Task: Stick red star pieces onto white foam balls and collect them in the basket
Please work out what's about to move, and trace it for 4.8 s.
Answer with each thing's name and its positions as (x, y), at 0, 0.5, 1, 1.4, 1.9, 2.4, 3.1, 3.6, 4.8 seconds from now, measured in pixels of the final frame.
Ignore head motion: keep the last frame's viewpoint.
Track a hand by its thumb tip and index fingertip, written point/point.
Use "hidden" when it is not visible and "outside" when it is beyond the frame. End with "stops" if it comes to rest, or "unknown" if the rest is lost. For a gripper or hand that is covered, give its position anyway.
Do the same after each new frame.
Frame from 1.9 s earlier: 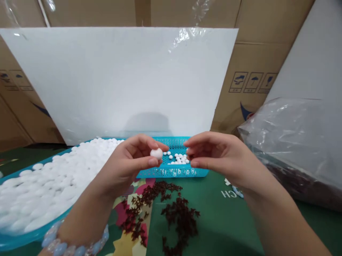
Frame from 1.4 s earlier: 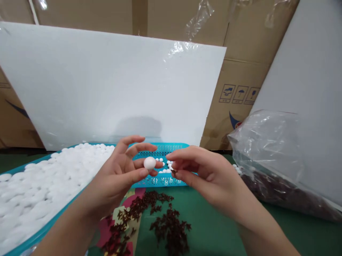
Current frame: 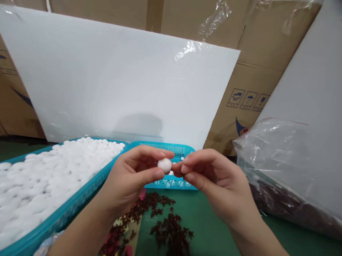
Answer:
white foam ball: (165, 166) (162, 166) (162, 188) (167, 194) (167, 196) (170, 196) (177, 202) (183, 202) outside
small red star piece: hidden (187, 187) (185, 190) (184, 193) (181, 198) (184, 202) (186, 196) hidden hidden
left hand: (168, 168)/(164, 159) (161, 163)/(158, 155) unknown
right hand: (182, 175)/(185, 169) (187, 184)/(187, 187) unknown

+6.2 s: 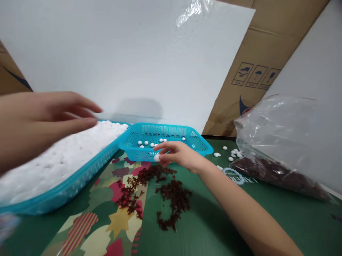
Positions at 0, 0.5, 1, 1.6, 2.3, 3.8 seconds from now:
white foam ball: hidden hidden hidden (138, 122) (142, 135) (166, 134)
right hand: (155, 158)/(150, 153) (173, 136)/(171, 134) (162, 193)/(154, 191) (160, 191)/(153, 189) (160, 169)/(152, 176) (171, 141)/(179, 151)

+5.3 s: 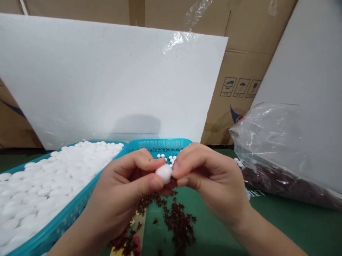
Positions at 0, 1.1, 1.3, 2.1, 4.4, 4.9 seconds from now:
white foam ball: (164, 174) (166, 182) (167, 182) (161, 167) hidden hidden
small red star piece: (173, 178) hidden hidden (165, 162) hidden hidden
left hand: (169, 176)/(161, 174) (174, 183)/(171, 185) (174, 188)/(170, 191) (165, 167)/(161, 175) (77, 178)/(68, 187) unknown
right hand: (169, 172)/(175, 188) (174, 174)/(177, 200) (172, 175)/(177, 201) (166, 162)/(171, 169) (166, 224)/(158, 216) (64, 213)/(69, 195)

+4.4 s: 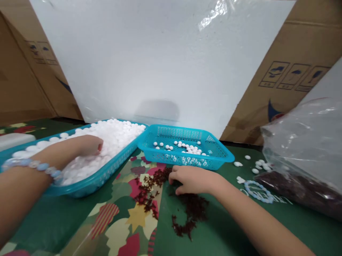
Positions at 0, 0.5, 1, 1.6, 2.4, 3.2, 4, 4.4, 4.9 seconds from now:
white foam ball: hidden hidden hidden (171, 116) (179, 167) (175, 161) (176, 165) (184, 175) (184, 173)
small red star piece: hidden hidden hidden hidden hidden (180, 169) (182, 167) (190, 174) (189, 172)
right hand: (180, 196)/(173, 188) (107, 164)/(109, 153) (129, 145)/(130, 138) (169, 196)/(169, 193) (190, 175)/(181, 179) (185, 171)/(181, 174) (182, 169)/(186, 166) (190, 175)/(191, 173) (189, 174)/(191, 171)

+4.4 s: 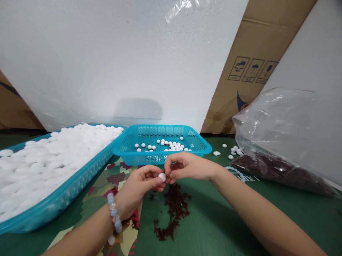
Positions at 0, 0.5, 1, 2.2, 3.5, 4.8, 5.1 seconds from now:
white foam ball: (162, 178) (162, 176) (159, 178) (158, 176) (153, 177) stops
left hand: (167, 177)/(166, 176) (167, 177)/(165, 177) (163, 179)/(159, 178) (160, 181)/(159, 182) (156, 180)/(152, 172) (153, 176)/(154, 173) (154, 175)/(147, 164)
right hand: (168, 177)/(168, 175) (168, 177)/(168, 174) (163, 177)/(167, 173) (167, 171)/(166, 172) (157, 196)/(166, 184) (146, 197)/(145, 186) (145, 197)/(144, 180)

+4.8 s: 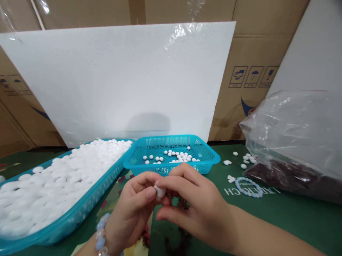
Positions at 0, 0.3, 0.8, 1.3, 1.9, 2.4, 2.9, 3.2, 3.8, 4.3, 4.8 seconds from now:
white foam ball: (160, 191) (161, 191) (164, 186) (165, 178) (164, 178) (163, 184) (169, 157) hidden hidden hidden hidden
small red star piece: hidden hidden (160, 184) (162, 172) (162, 171) (161, 178) hidden hidden hidden hidden hidden
left hand: (161, 189)/(161, 186) (162, 188)/(155, 177) (164, 181)/(161, 175) (158, 170)/(154, 168) (131, 158)/(145, 170) (139, 160)/(147, 165) (75, 184)/(74, 187) (69, 189)/(67, 194) (69, 182)/(72, 179) (61, 170)/(70, 154) (107, 168)/(114, 170)
right hand: (155, 209)/(154, 199) (154, 210)/(153, 193) (161, 196)/(158, 183) (163, 180)/(160, 183) (166, 178)/(161, 169) (163, 190)/(165, 180) (170, 154)/(169, 156) (166, 170)/(162, 171) (168, 214)/(161, 220) (161, 216)/(161, 222) (167, 205)/(165, 217)

